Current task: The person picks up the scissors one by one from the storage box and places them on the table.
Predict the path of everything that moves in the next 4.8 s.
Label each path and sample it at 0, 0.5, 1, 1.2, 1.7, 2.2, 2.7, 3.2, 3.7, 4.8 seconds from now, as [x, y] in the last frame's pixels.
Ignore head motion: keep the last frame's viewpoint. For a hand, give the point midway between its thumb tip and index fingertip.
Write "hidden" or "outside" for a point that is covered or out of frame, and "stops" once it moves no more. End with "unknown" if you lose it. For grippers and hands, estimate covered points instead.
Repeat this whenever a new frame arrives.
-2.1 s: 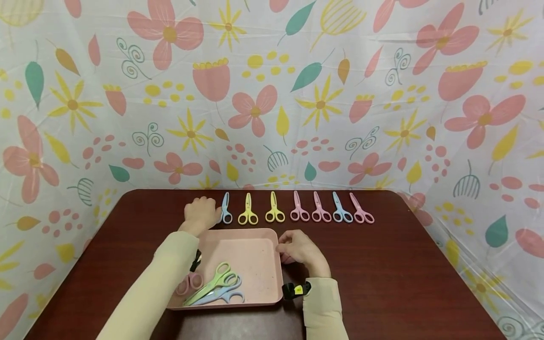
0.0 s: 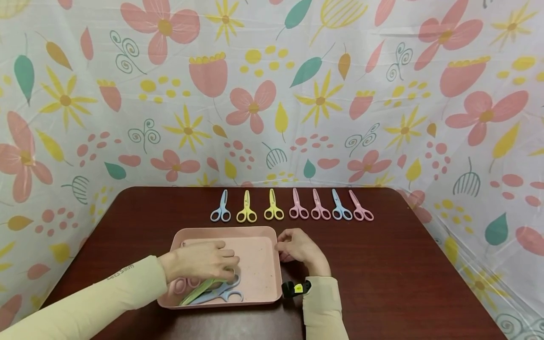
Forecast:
green scissors: [205, 286] [209, 280] [212, 272] [223, 271] [229, 259] [229, 230] [208, 205] [199, 198] [200, 199] [200, 203]
left hand: [235, 274] [233, 265] [228, 251] [227, 248] [226, 241] [221, 233] [205, 218] [201, 216] [203, 212] [203, 216]

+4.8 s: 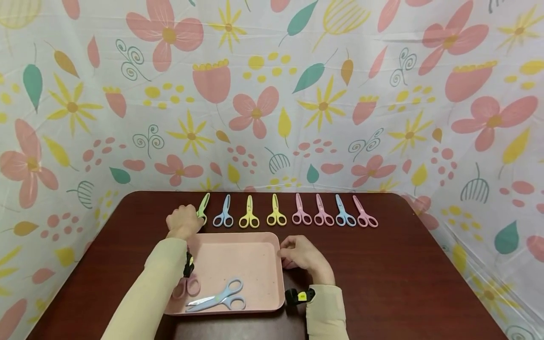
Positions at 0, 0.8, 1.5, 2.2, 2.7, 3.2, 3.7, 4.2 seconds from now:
left hand: [206, 221] [206, 222] [207, 223] [201, 216] [192, 214] [193, 211] [203, 220] [230, 244]

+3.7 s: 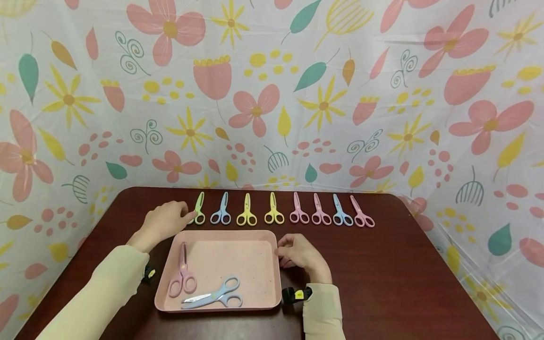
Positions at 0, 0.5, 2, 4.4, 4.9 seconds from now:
left hand: [201, 218] [228, 242] [242, 278] unknown

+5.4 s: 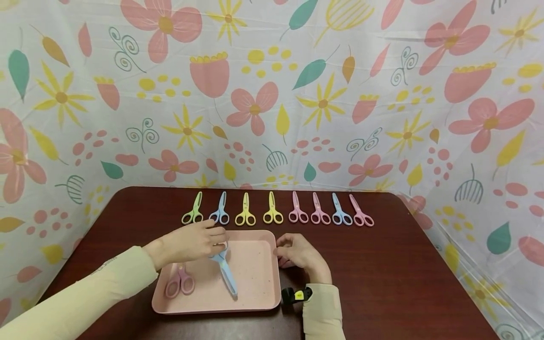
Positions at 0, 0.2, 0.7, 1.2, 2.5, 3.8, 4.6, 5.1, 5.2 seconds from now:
light blue scissors: [225, 267] [227, 256] [212, 209] [190, 198] [170, 195] [171, 208] stops
left hand: [228, 246] [227, 240] [205, 213] [186, 208] [168, 213] [175, 221] stops

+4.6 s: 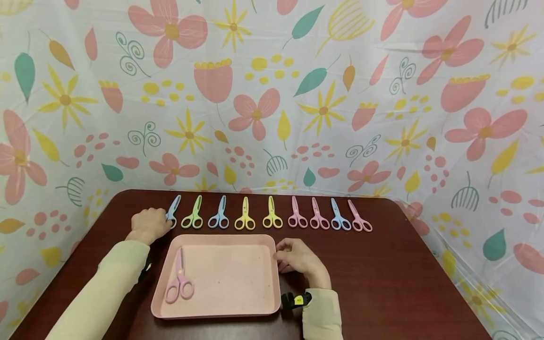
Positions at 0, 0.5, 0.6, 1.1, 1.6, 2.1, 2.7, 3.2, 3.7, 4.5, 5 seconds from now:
pink-purple scissors: [180, 278] [180, 278] [180, 278] [180, 278] [180, 278] [180, 278] [180, 278] [180, 278] [180, 278] [186, 277] [199, 274]
left hand: [175, 223] [176, 221] [175, 221] [174, 218] [181, 218] [188, 227] [190, 242] [191, 264] [192, 280] [194, 281] [196, 284]

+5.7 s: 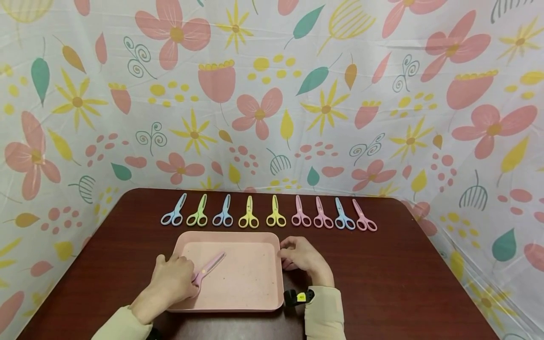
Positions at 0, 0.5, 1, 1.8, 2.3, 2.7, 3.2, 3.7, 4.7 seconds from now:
pink-purple scissors: [203, 272] [207, 268] [205, 258] [183, 223] [170, 213] [158, 211] [155, 207] stops
left hand: [199, 284] [200, 282] [201, 270] [182, 241] [174, 229] [163, 226] [159, 223] [161, 220] [158, 218]

